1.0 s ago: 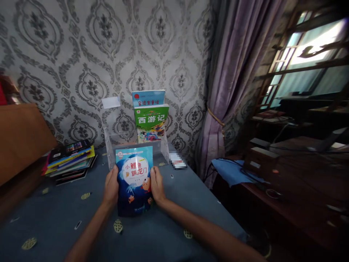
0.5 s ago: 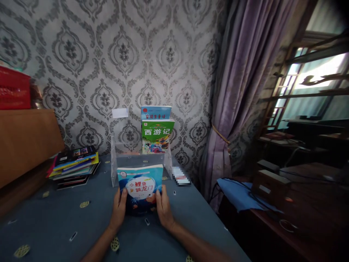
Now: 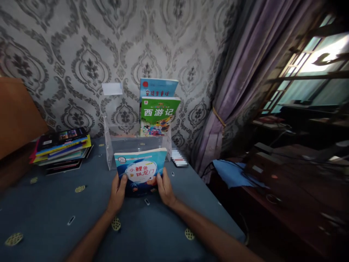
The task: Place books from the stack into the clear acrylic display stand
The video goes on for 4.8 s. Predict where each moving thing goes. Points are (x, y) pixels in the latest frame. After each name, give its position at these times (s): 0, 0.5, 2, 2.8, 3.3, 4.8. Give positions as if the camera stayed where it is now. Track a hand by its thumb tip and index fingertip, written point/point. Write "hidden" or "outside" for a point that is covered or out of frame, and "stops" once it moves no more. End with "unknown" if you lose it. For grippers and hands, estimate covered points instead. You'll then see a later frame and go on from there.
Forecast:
blue picture book with red carp cover: (141, 174) (142, 172) (142, 173) (140, 169) (139, 168) (151, 158)
right hand: (158, 174)/(155, 174) (160, 171)/(156, 176) (161, 171)/(155, 170) (160, 169)/(157, 176) (160, 168)/(156, 174) (165, 153)/(167, 160)

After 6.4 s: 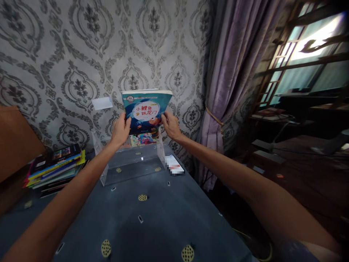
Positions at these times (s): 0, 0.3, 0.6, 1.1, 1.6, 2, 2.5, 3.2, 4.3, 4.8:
blue picture book with red carp cover: (146, 114) (145, 117) (146, 119) (144, 117) (143, 117) (143, 118) (144, 119) (144, 119) stops
left hand: (132, 117)/(130, 119) (132, 121)/(130, 123) (131, 123)/(129, 127) (131, 121)/(130, 123) (129, 122)/(130, 124) (129, 122)/(129, 124) (128, 122)/(129, 124) (128, 122)/(129, 124) (129, 124)/(126, 120) (129, 125)/(126, 120)
right hand: (161, 115)/(163, 120) (161, 118)/(163, 123) (160, 119)/(162, 123) (159, 117)/(161, 122) (157, 117)/(159, 121) (158, 118)/(159, 122) (158, 118)/(160, 122) (158, 119)/(158, 122) (159, 121)/(157, 124) (159, 122)/(156, 123)

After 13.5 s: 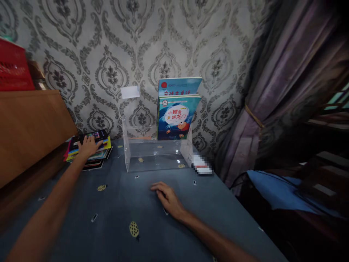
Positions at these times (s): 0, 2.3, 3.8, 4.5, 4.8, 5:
dark navy glossy book: (89, 139) hidden (167, 206) stops
right hand: (157, 190)/(150, 190) (156, 195)/(149, 195) (167, 184)/(163, 176) (172, 179)/(164, 175) stops

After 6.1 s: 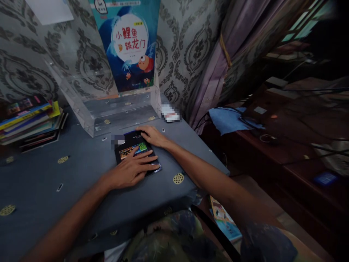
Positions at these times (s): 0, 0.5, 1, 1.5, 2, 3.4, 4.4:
dark navy glossy book: (136, 154) (136, 154) (136, 154) (136, 154) (136, 154) (133, 162) (129, 143)
left hand: (146, 171)/(161, 168) (150, 176)/(161, 168) (141, 179)/(153, 172) (120, 185)/(129, 179) (117, 188)/(119, 192) (121, 145)/(121, 139) (109, 149)/(122, 148)
right hand: (142, 133)/(134, 130) (142, 134)/(134, 131) (142, 135)/(134, 132) (139, 137)/(133, 134) (103, 180)/(102, 165) (132, 184)/(131, 163) (141, 142)/(140, 147)

